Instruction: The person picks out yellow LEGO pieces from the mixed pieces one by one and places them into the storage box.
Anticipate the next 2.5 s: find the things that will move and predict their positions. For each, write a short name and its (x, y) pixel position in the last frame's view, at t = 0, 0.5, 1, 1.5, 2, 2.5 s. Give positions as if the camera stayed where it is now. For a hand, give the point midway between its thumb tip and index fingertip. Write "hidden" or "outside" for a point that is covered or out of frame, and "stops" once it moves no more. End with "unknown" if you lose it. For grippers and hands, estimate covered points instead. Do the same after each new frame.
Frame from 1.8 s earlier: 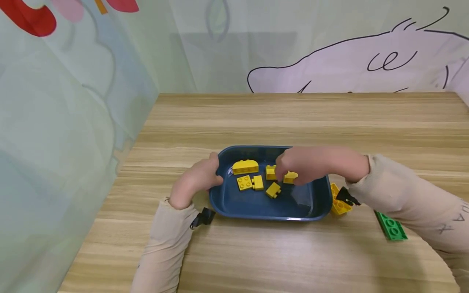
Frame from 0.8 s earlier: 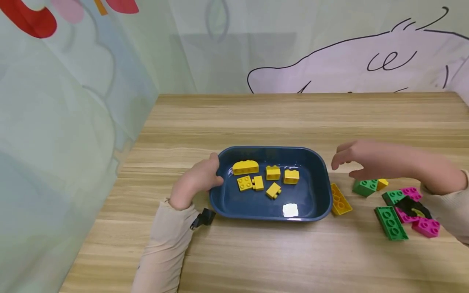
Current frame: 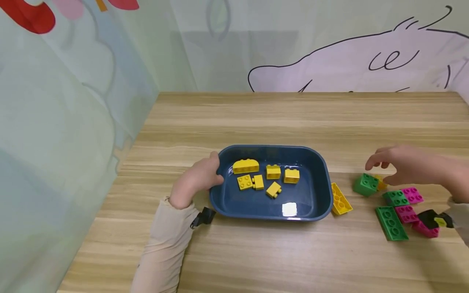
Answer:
small square yellow LEGO plate: (380, 183) (378, 178) (377, 176) (378, 173) (378, 167) (363, 156)
right hand: (362, 180) (357, 184) (357, 182) (359, 183) (363, 172) (348, 162)

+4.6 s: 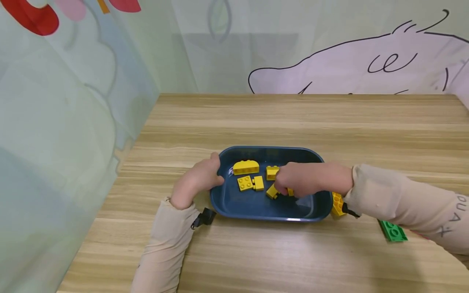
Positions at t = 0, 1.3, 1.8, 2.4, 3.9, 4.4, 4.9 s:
right hand: (281, 195) (284, 194) (288, 186) (304, 180) (322, 192) (317, 199) (318, 200)

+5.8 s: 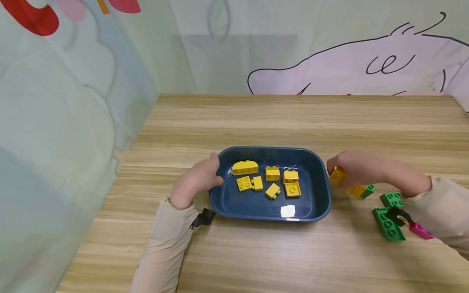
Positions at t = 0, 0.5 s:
long yellow LEGO plate: (347, 182) (346, 168)
right hand: (323, 182) (322, 169)

